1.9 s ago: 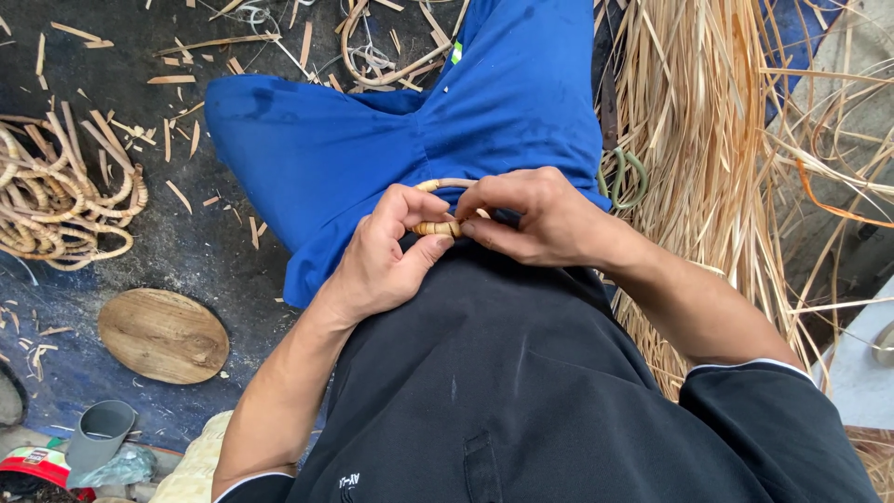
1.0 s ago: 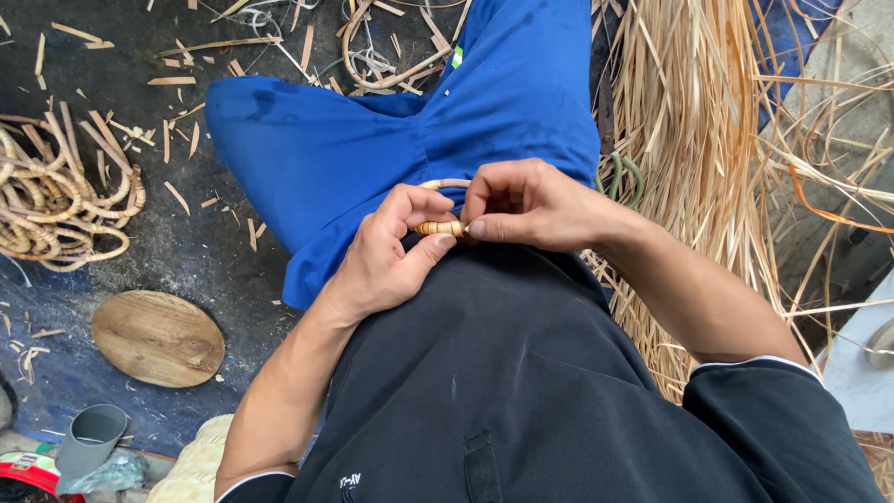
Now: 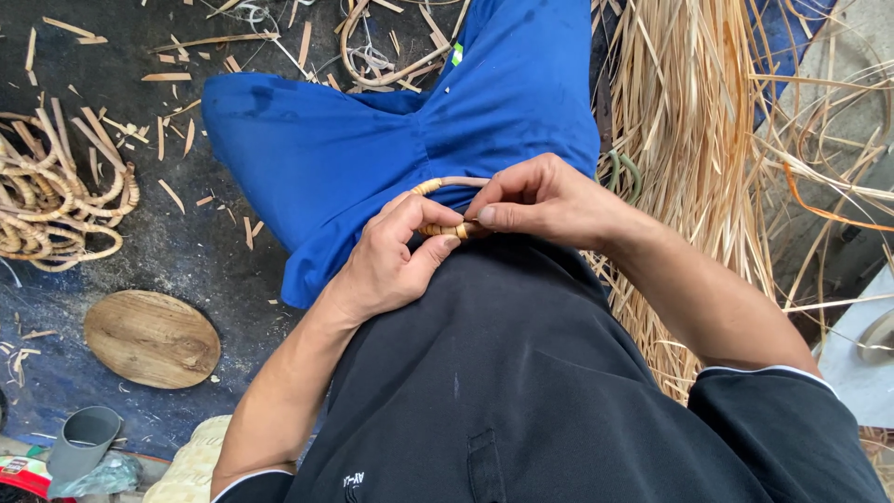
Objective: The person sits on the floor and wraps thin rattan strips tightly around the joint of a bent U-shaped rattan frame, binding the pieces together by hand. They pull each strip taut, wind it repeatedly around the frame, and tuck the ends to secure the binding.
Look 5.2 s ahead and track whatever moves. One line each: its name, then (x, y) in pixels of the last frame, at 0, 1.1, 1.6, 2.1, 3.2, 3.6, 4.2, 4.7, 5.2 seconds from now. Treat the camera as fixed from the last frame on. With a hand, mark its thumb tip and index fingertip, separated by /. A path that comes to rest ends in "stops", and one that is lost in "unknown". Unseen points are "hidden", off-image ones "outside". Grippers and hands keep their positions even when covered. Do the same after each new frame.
wrapped U-shaped rattan frame: (441, 225) (440, 223) (440, 219) (440, 220) (442, 215) (444, 215) (453, 209) (457, 201) (461, 194)
left hand: (450, 238)/(450, 221) (449, 235)/(451, 218) (449, 232)/(451, 215) (449, 233)/(451, 214) (449, 226)/(453, 209) (452, 224)/(459, 209) (458, 210)/(456, 198) (461, 209)/(459, 190) (453, 194)/(453, 186)
right hand: (481, 218)/(468, 219) (476, 221)/(476, 221) (475, 221)/(475, 216) (475, 218)/(474, 218) (477, 224)/(477, 183) (475, 218)/(481, 213) (479, 214)/(490, 209) (478, 204)/(487, 202) (470, 192)/(478, 192)

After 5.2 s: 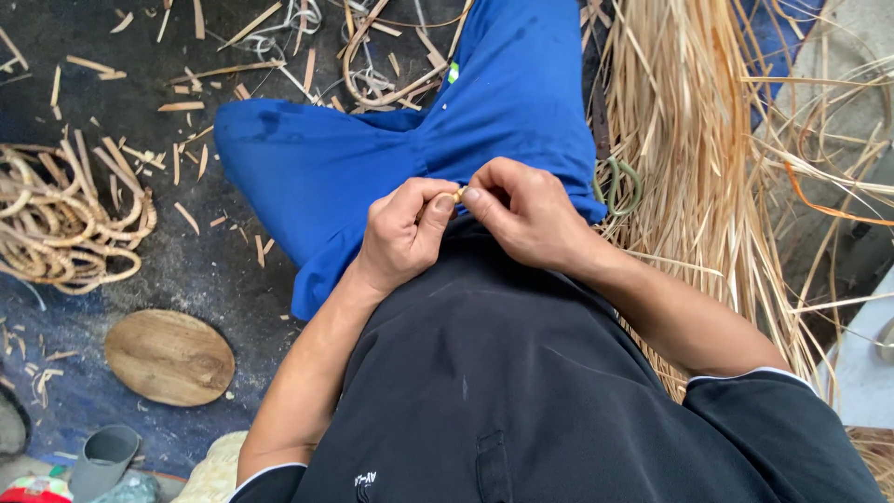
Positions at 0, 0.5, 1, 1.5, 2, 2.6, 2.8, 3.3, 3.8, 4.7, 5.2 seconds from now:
wrapped U-shaped rattan frame: (458, 197) (463, 200) (460, 189) (445, 194) (428, 166) (407, 206) (410, 200) (412, 186) (417, 202) (402, 316) (415, 307)
left hand: (451, 197)/(451, 190) (455, 208)/(456, 196) (454, 204)/(456, 191) (448, 199)/(447, 182) (429, 172)/(411, 160) (438, 225)/(410, 215) (431, 223)/(407, 197) (429, 249)/(407, 219) (388, 245)/(379, 238) (371, 326)/(394, 300) (385, 304)/(406, 288)
right hand: (467, 195)/(476, 195) (465, 207)/(482, 206) (461, 190)/(475, 192) (453, 192)/(461, 192) (452, 169)/(455, 166) (438, 223)/(446, 212) (428, 217)/(436, 208) (446, 202)/(439, 185) (454, 180)/(440, 181) (412, 316)/(405, 298) (430, 289)/(453, 277)

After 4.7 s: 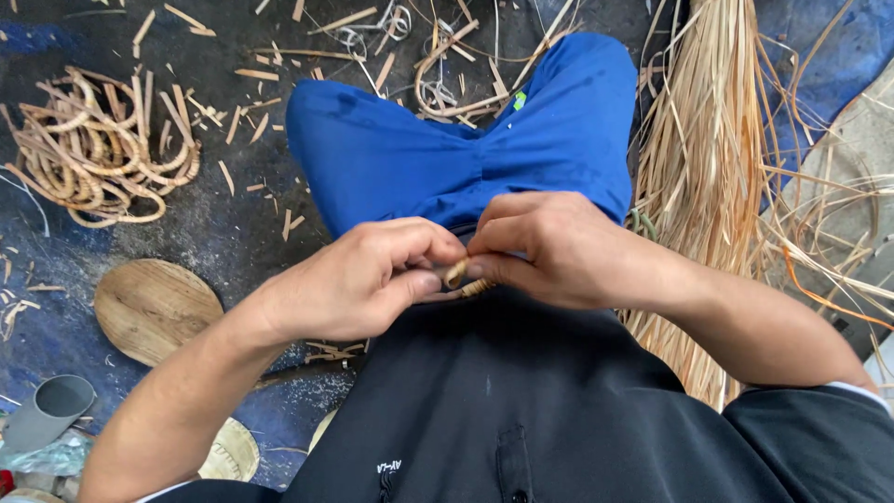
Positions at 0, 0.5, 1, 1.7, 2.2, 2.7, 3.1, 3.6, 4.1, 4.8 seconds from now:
wrapped U-shaped rattan frame: (465, 281) (492, 277) (493, 258) (497, 274) (721, 308) (598, 308) (561, 301) (681, 339) (485, 154) (355, 126)
green-handled scissors: (641, 221) (641, 221) (641, 221) (641, 221) (641, 221) (641, 221) (641, 221) (641, 221) (632, 205) (671, 222)
left hand: (435, 284)/(463, 263) (447, 269)/(467, 260) (448, 253)/(475, 245) (451, 275)/(481, 262) (487, 352)/(479, 333) (509, 353)/(469, 360) (490, 321)/(490, 293) (443, 398)/(399, 377) (392, 198)/(400, 179) (365, 176)/(357, 138)
right hand: (474, 284)/(467, 267) (492, 264)/(517, 255) (504, 246)/(517, 245) (507, 281)/(547, 273) (502, 381)/(525, 339) (531, 386)/(568, 369) (516, 342)/(563, 331) (527, 410)/(555, 398) (618, 222)/(645, 208) (646, 233)/(677, 233)

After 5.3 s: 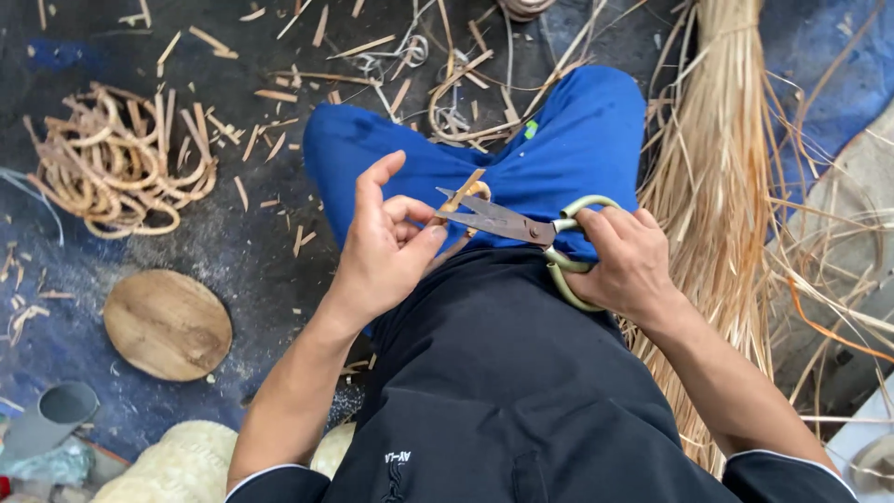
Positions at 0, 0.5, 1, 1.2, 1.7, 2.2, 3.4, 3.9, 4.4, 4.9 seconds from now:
wrapped U-shaped rattan frame: (468, 203) (447, 221) (234, 305) (266, 306) stops
green-handled scissors: (539, 233) (567, 245) (647, 240) hidden hidden hidden (635, 248) stops
long thin rattan strip: hidden hidden hidden hidden (429, 40) (423, 50) (527, 213) (498, 173) (586, 217) (615, 224)
bare U-shaped rattan frame: (455, 120) (455, 120) (455, 120) (455, 120) (455, 120) (455, 120) (455, 120) (455, 120) (447, 113) (525, 186)
left hand: (438, 228)/(398, 159) (437, 224)/(412, 180) (269, 319)/(270, 322) (309, 322)/(324, 327) (313, 257)/(314, 260) (315, 240)/(314, 238) (309, 111)/(310, 103) (481, 156)/(480, 148) (444, 141)/(447, 131) (505, 208)/(506, 198)
right hand: (553, 254)/(572, 213) (568, 256)/(583, 234) (639, 246)/(661, 247) (638, 248)/(646, 254) (453, 113)/(457, 92) (443, 107)/(442, 100) (711, 283)/(715, 274) (511, 195)/(510, 188) (595, 228)/(590, 222) (629, 157)/(609, 148)

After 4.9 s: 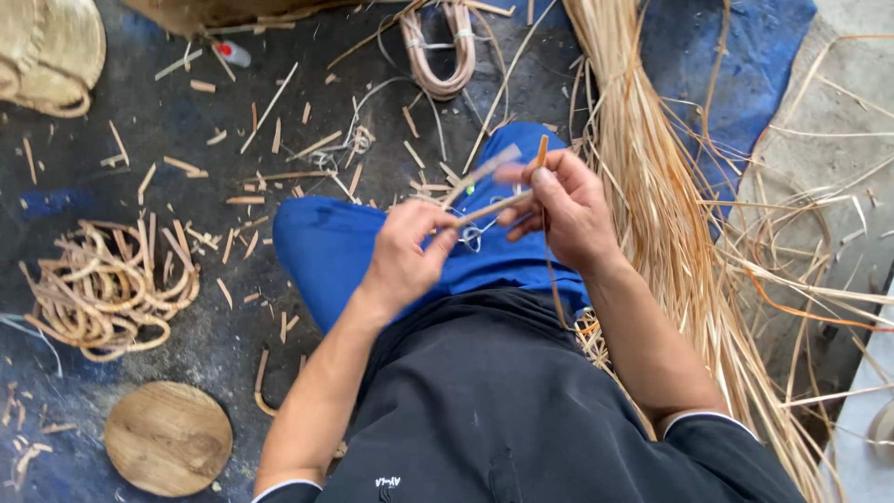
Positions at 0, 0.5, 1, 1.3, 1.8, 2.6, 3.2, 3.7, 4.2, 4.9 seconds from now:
long thin rattan strip: (546, 224) (528, 286) (554, 260) (558, 244) (568, 237) (510, 203) (578, 296) (592, 301) (575, 190) (525, 178)
bare U-shaped rattan frame: (458, 207) (464, 267) (339, 161) (362, 162) stops
tied bundle of U-shaped rattan frames: (440, 53) (440, 53) (440, 53) (442, 41) (477, 75) (493, 134) (507, 156) (415, 115) (438, 125) (438, 125)
bare U-shaped rattan frame: hidden hidden hidden hidden hidden hidden hidden (522, 208) (501, 202) (493, 236)
left hand: (453, 232)/(451, 223) (430, 209)/(439, 200) (379, 155)/(362, 135) (469, 107)/(459, 58) (471, 118)/(474, 99) (498, 182)/(497, 158) (513, 190)/(505, 177) (434, 152)/(408, 135) (464, 180)/(471, 172) (467, 216)/(483, 211)
right hand: (540, 167)/(525, 165) (553, 227)/(546, 228) (563, 187)/(558, 192) (560, 184)/(555, 184) (540, 140)/(538, 130) (505, 199)/(519, 185) (512, 209)/(527, 206) (546, 227)/(552, 230) (603, 189)/(582, 193) (534, 191)/(541, 189)

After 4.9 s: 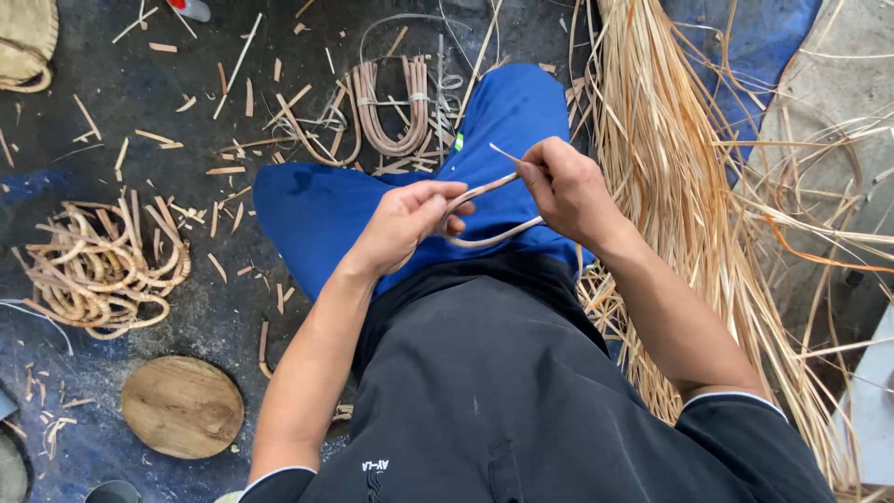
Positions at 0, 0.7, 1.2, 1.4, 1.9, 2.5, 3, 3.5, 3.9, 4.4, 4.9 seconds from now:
long thin rattan strip: (508, 155) (544, 209) (534, 229) (523, 232) (501, 250) (493, 247) (451, 241) (474, 243) (500, 219) (492, 240) (475, 255)
bare U-shaped rattan frame: (475, 221) (491, 236) (490, 239) (484, 244) (480, 244) (475, 257) (391, 257) (449, 262) (457, 240) stops
left hand: (445, 199)/(464, 189) (479, 260)/(493, 246) (478, 262)/(482, 251) (480, 269)/(480, 256) (485, 262)/(481, 258) (458, 247)/(450, 253) (361, 240)/(354, 250) (447, 274)/(446, 259) (455, 271)/(452, 255) (454, 268)/(455, 245) (461, 268)/(458, 241)
right hand: (520, 166)/(529, 164) (571, 212)/(563, 198) (553, 219)/(526, 206) (528, 237)/(517, 225) (517, 250)/(511, 240) (525, 247)/(529, 257) (541, 240)/(541, 250) (493, 243)/(485, 233) (524, 207)/(508, 205) (507, 240)/(509, 233) (495, 257)/(494, 250)

